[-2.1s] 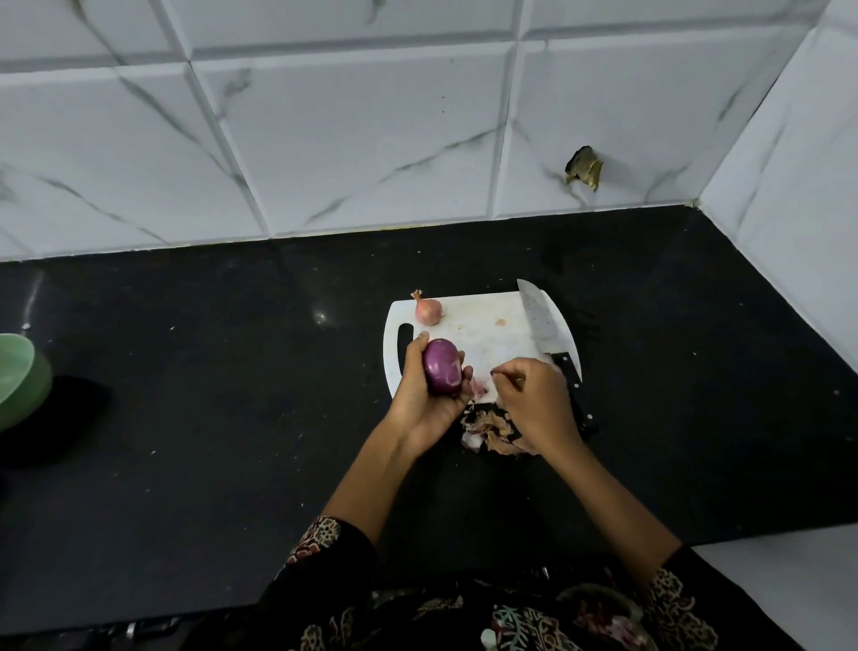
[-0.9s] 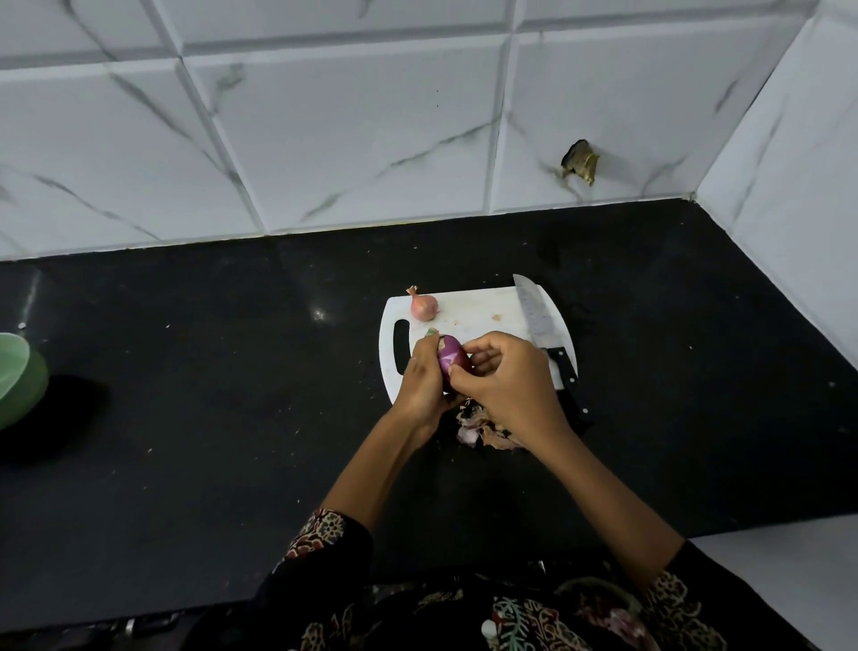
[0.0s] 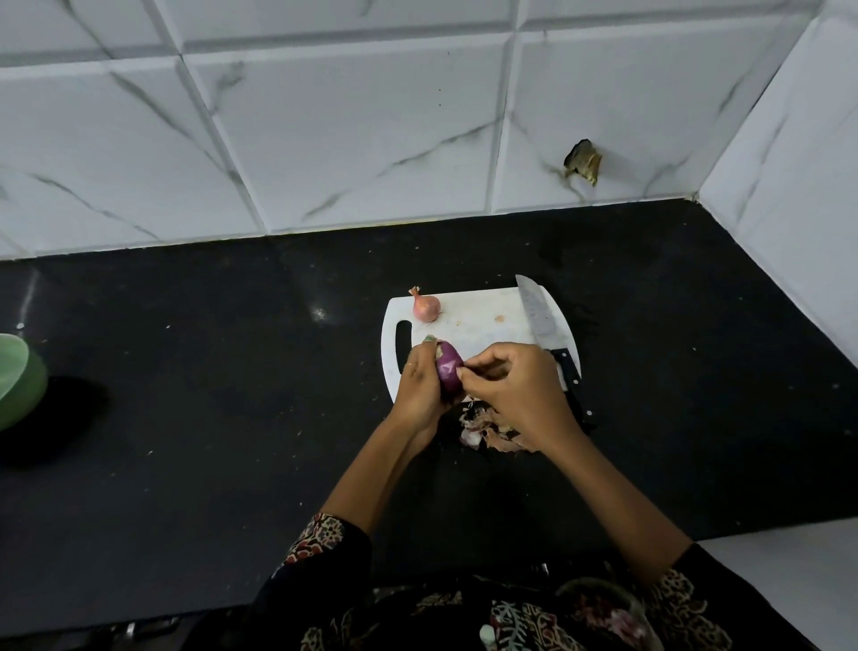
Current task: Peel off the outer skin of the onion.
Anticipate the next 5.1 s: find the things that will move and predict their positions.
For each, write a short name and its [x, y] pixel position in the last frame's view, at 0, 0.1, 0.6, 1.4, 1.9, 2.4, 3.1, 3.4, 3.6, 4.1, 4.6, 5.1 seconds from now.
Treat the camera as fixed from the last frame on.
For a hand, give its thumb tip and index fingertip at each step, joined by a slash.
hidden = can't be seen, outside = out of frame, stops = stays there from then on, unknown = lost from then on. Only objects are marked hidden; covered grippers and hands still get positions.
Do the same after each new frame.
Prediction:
large red onion: [449, 368] [449, 367] [444, 367] [449, 370] [447, 368] [439, 368] [429, 373] [427, 373] [428, 371] [452, 378] [456, 364] [455, 374]
left hand: [433, 339]/[453, 348] [434, 342]/[455, 351] [434, 340]/[456, 354] [438, 344]/[469, 360] [436, 343]/[471, 356] [427, 344]/[459, 353] [434, 351]/[457, 360] [422, 349]/[460, 357] [423, 347]/[459, 350] [421, 332]/[467, 347] [432, 329]/[466, 339] [435, 336]/[472, 352]
right hand: [459, 371]/[462, 365] [464, 367]/[463, 367] [471, 352]/[475, 360] [448, 380]/[456, 361] [447, 380]/[459, 366] [437, 378]/[453, 370] [487, 363]/[483, 363] [506, 376]/[494, 373] [507, 366]/[495, 363] [464, 359]/[465, 361] [470, 372]/[474, 344] [466, 364]/[469, 347]

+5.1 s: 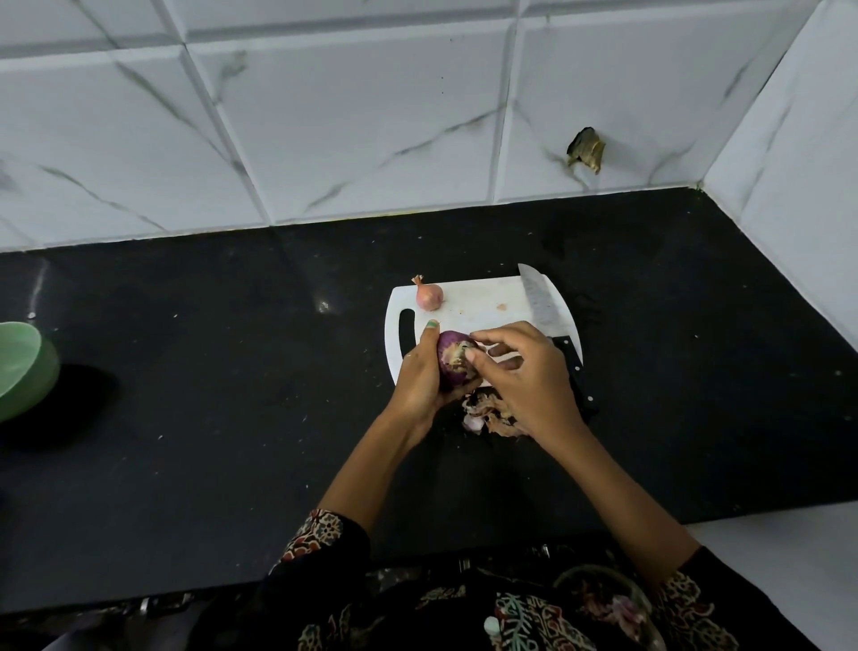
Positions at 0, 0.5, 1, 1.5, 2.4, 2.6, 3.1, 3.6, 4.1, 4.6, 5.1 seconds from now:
left hand: [437, 321]/[475, 338] [439, 327]/[473, 346] [443, 328]/[476, 347] [443, 332]/[479, 347] [439, 340]/[475, 354] [434, 336]/[472, 353] [445, 340]/[471, 356] [441, 333]/[468, 347] [442, 335]/[471, 351] [437, 330]/[467, 343] [439, 334]/[465, 351]
right hand: [468, 349]/[471, 332] [465, 352]/[466, 342] [473, 354]/[474, 344] [467, 361]/[474, 341] [486, 360]/[482, 355] [464, 375]/[469, 352] [467, 384]/[477, 357] [463, 374]/[481, 355] [470, 377]/[479, 360] [464, 363]/[477, 356] [508, 337]/[513, 334]

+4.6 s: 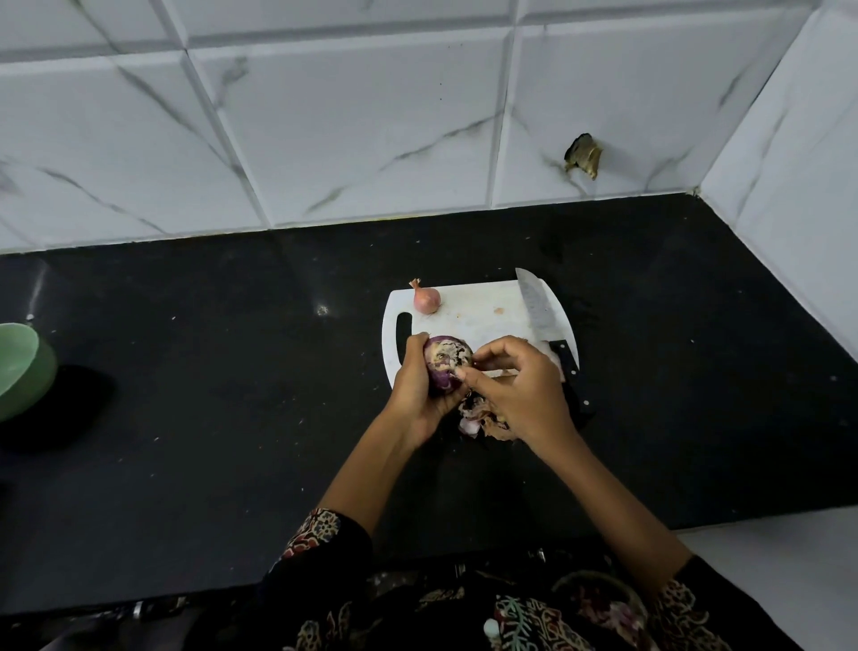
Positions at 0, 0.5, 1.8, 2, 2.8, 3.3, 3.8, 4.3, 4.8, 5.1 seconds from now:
large red onion: [448, 362] [447, 368] [456, 371] [461, 377] [462, 378] [465, 371] [452, 366] [453, 364] stops
left hand: [433, 334]/[463, 346] [436, 337]/[461, 354] [438, 321]/[471, 375] [437, 320]/[467, 379] [428, 316]/[480, 371] [431, 308]/[485, 359] [412, 311]/[472, 351] [412, 313]/[471, 350] [410, 311]/[466, 340] [409, 311]/[467, 341]
right hand: [460, 366]/[472, 359] [504, 340]/[509, 338] [461, 365]/[458, 359] [460, 369]/[463, 362] [465, 366]/[465, 355] [486, 353]/[480, 347] [465, 364]/[471, 354] [465, 364]/[470, 353] [463, 352]/[469, 344] [480, 354]/[473, 349]

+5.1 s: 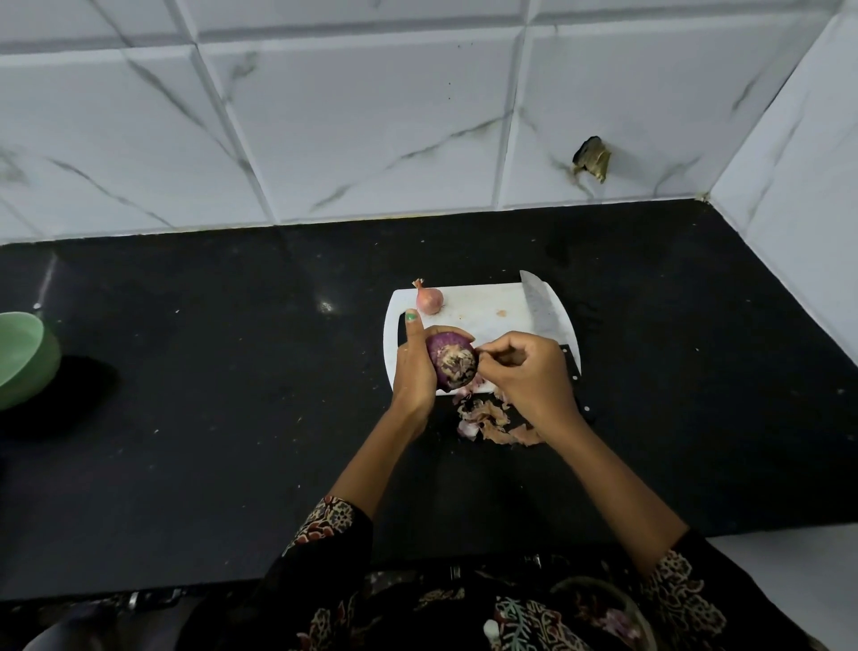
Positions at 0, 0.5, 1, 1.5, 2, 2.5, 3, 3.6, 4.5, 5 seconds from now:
large red onion: [452, 361] [448, 357] [449, 357] [438, 348] [439, 355] [444, 360] [449, 358] [443, 358] stops
left hand: [410, 311]/[468, 343] [407, 310]/[464, 334] [447, 328]/[462, 333] [434, 318]/[447, 320] [443, 327]/[455, 331] [445, 326]/[456, 335] [451, 328]/[456, 335] [447, 325]/[456, 329] [448, 333]/[461, 340] [442, 328]/[449, 338]
right hand: [480, 356]/[473, 351] [471, 360]/[469, 348] [466, 346]/[472, 344] [487, 351]/[501, 390] [447, 348]/[455, 332] [476, 350]/[464, 335] [472, 345]/[473, 341] [494, 370]/[487, 362] [462, 345]/[462, 334] [494, 364]/[488, 365]

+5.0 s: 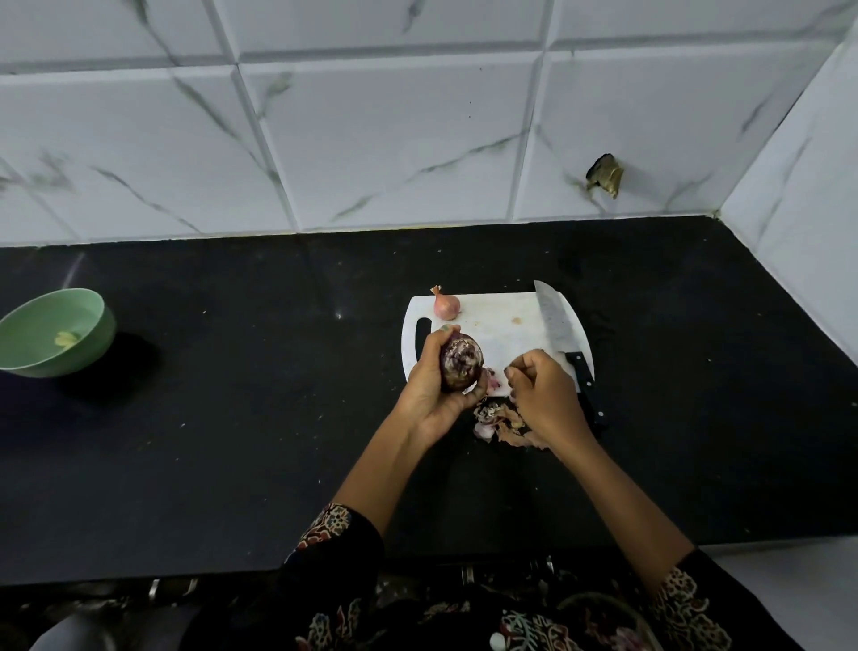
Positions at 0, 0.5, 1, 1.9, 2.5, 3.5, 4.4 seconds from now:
right hand: [511, 367]/[506, 367] [466, 357]/[476, 341] [475, 359]/[477, 344] [473, 349]/[478, 339] [489, 345]/[491, 348] [484, 354]/[475, 330] [481, 340]/[479, 343]

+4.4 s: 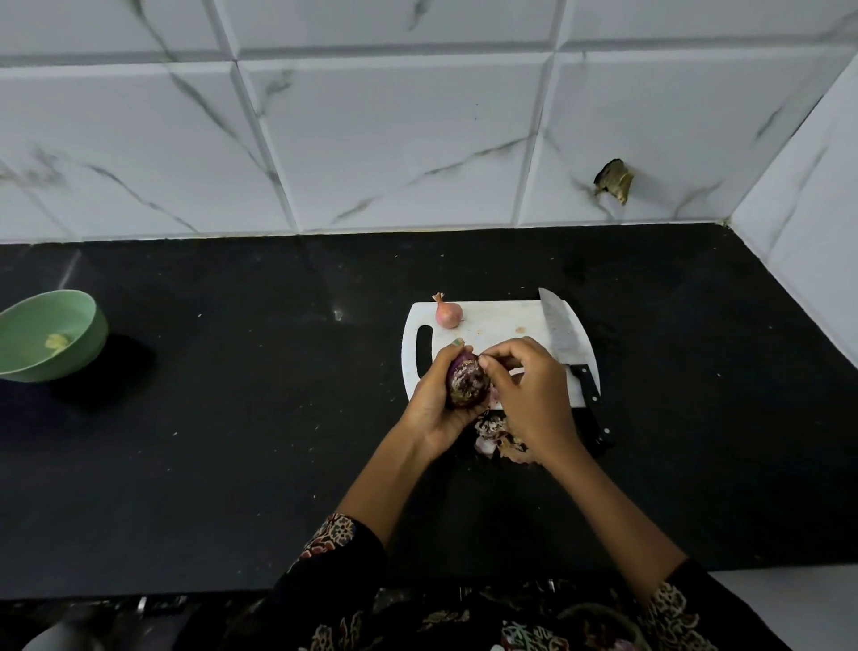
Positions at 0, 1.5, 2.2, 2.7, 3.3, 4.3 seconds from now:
left hand: [467, 344]/[483, 353] [446, 337]/[482, 354] [462, 338]/[488, 351] [460, 339]/[486, 353] [471, 352]/[481, 355] [487, 343]/[482, 352]
right hand: [485, 355]/[483, 358] [491, 367]/[487, 350] [483, 375]/[483, 365] [485, 380]/[482, 371] [488, 361]/[488, 354] [470, 371]/[480, 368]

